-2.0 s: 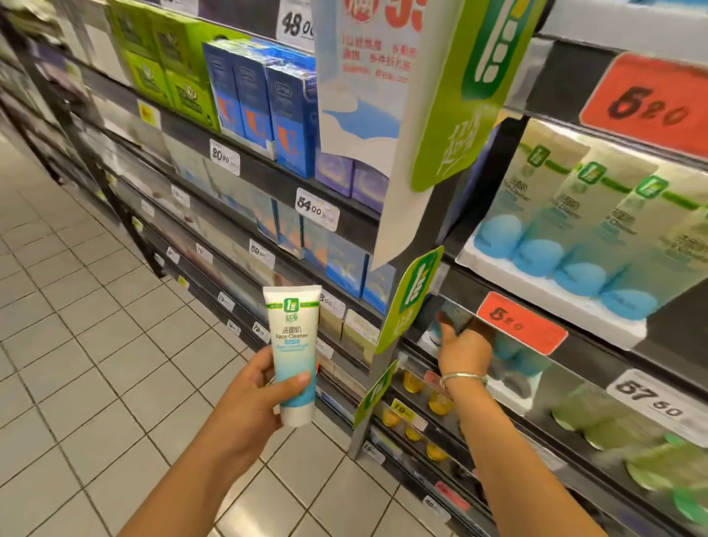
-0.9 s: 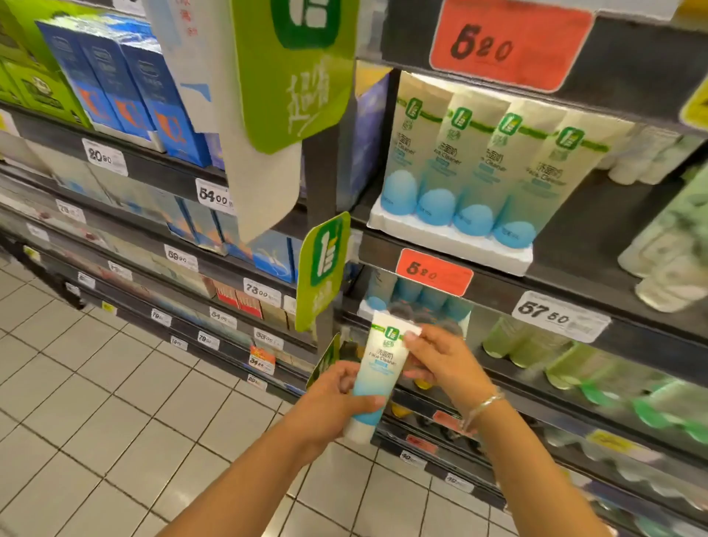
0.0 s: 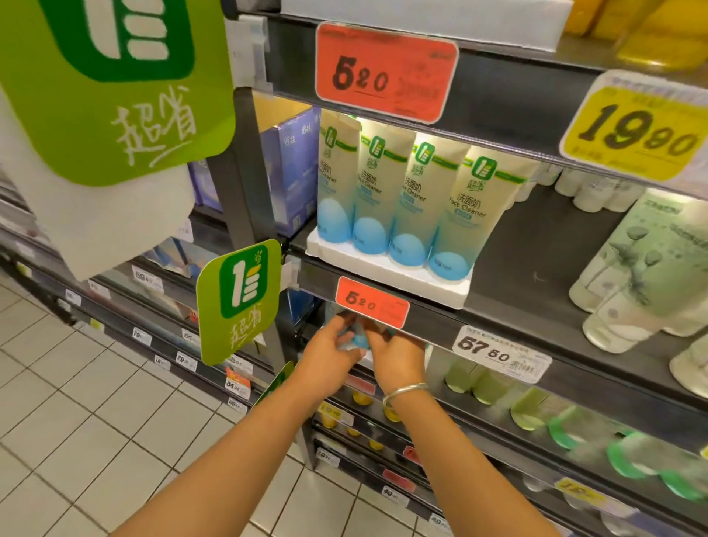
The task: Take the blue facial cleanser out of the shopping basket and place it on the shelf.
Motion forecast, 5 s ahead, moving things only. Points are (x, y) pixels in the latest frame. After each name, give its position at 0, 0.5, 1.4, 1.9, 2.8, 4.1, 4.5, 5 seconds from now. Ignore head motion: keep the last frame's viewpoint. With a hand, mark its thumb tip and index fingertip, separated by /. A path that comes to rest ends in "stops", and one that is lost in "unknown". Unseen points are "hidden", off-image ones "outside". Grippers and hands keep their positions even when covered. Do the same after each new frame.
left hand: (364, 347)/(367, 314) (332, 360)/(338, 339) outside outside outside outside outside outside
right hand: (365, 320)/(367, 333) (369, 326)/(379, 338) outside unknown

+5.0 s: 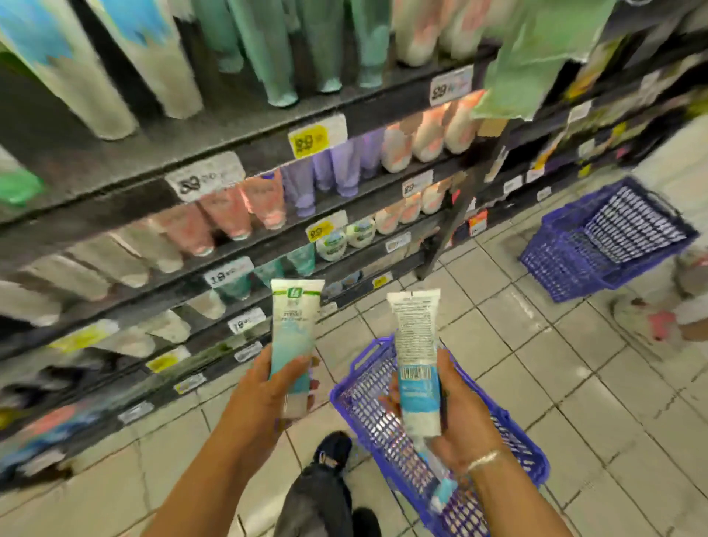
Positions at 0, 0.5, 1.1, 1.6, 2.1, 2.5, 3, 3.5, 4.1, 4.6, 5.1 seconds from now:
blue and white facial cleanser tube: (294, 345) hidden hidden hidden hidden hidden hidden outside outside outside outside
blue and white facial cleanser tube: (417, 361) outside outside outside outside outside outside stops
right hand: (436, 352)/(394, 358) outside outside outside outside outside outside outside outside outside outside

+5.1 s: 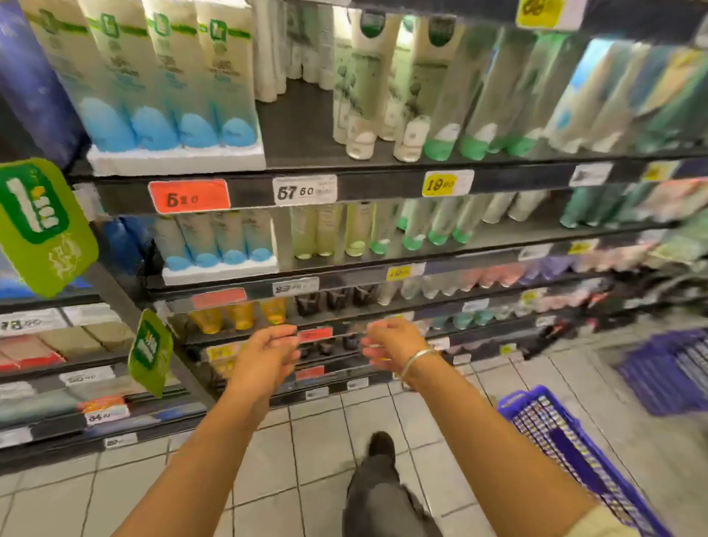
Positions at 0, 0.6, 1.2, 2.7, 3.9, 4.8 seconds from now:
blue and white facial cleanser tube: hidden hidden (664, 493) (545, 482) outside hidden
blue and white facial cleanser tube: hidden hidden (647, 523) (588, 527) outside outside
left hand: (295, 342)/(298, 328) (562, 427)/(572, 422) (620, 458)/(629, 456) (547, 490)/(543, 487) outside unknown
right hand: (367, 327)/(369, 328) (682, 527)/(678, 530) outside (578, 510)/(581, 522) outside unknown

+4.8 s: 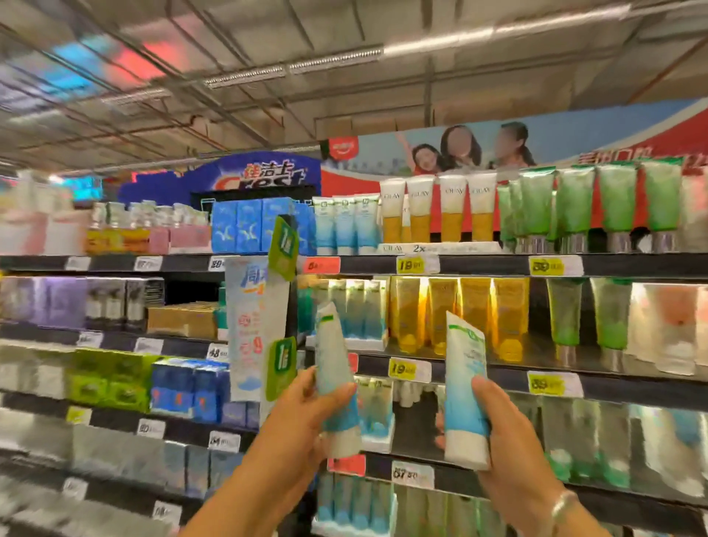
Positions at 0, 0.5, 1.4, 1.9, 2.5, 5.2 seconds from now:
blue and white facial cleanser tube: (335, 380) (342, 215) (322, 219) (322, 220) (320, 221) hidden
blue and white facial cleanser tube: (466, 390) (395, 228) (349, 223) (348, 224) (345, 224) hidden
left hand: (355, 392)/(351, 370) (352, 226)/(342, 216) (332, 229)/(315, 226) (325, 232)/(313, 229) (323, 233)/(311, 229) unknown
right hand: (465, 377)/(448, 378) (390, 222)/(394, 216) (342, 223)/(355, 217) (343, 234)/(354, 226) (339, 236)/(350, 228) unknown

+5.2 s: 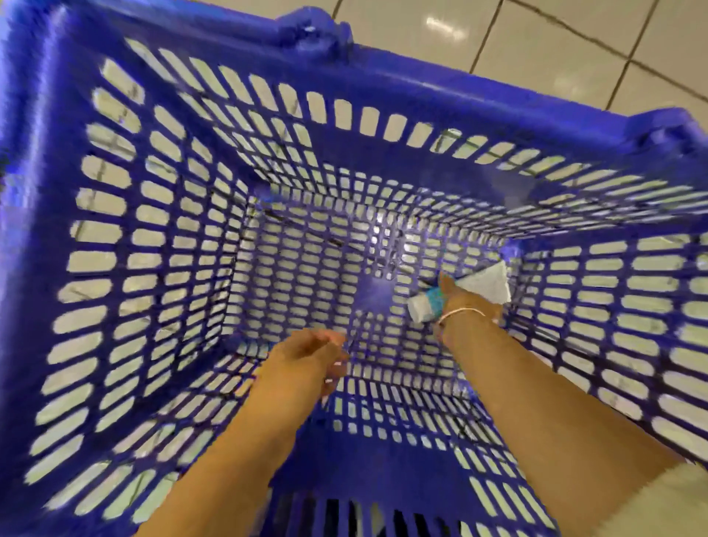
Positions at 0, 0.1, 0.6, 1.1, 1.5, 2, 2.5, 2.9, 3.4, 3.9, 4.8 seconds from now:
left hand: (337, 341)/(347, 341) (339, 331)/(349, 331) outside unknown
right hand: (442, 282)/(450, 298) (445, 284)/(471, 307) unknown

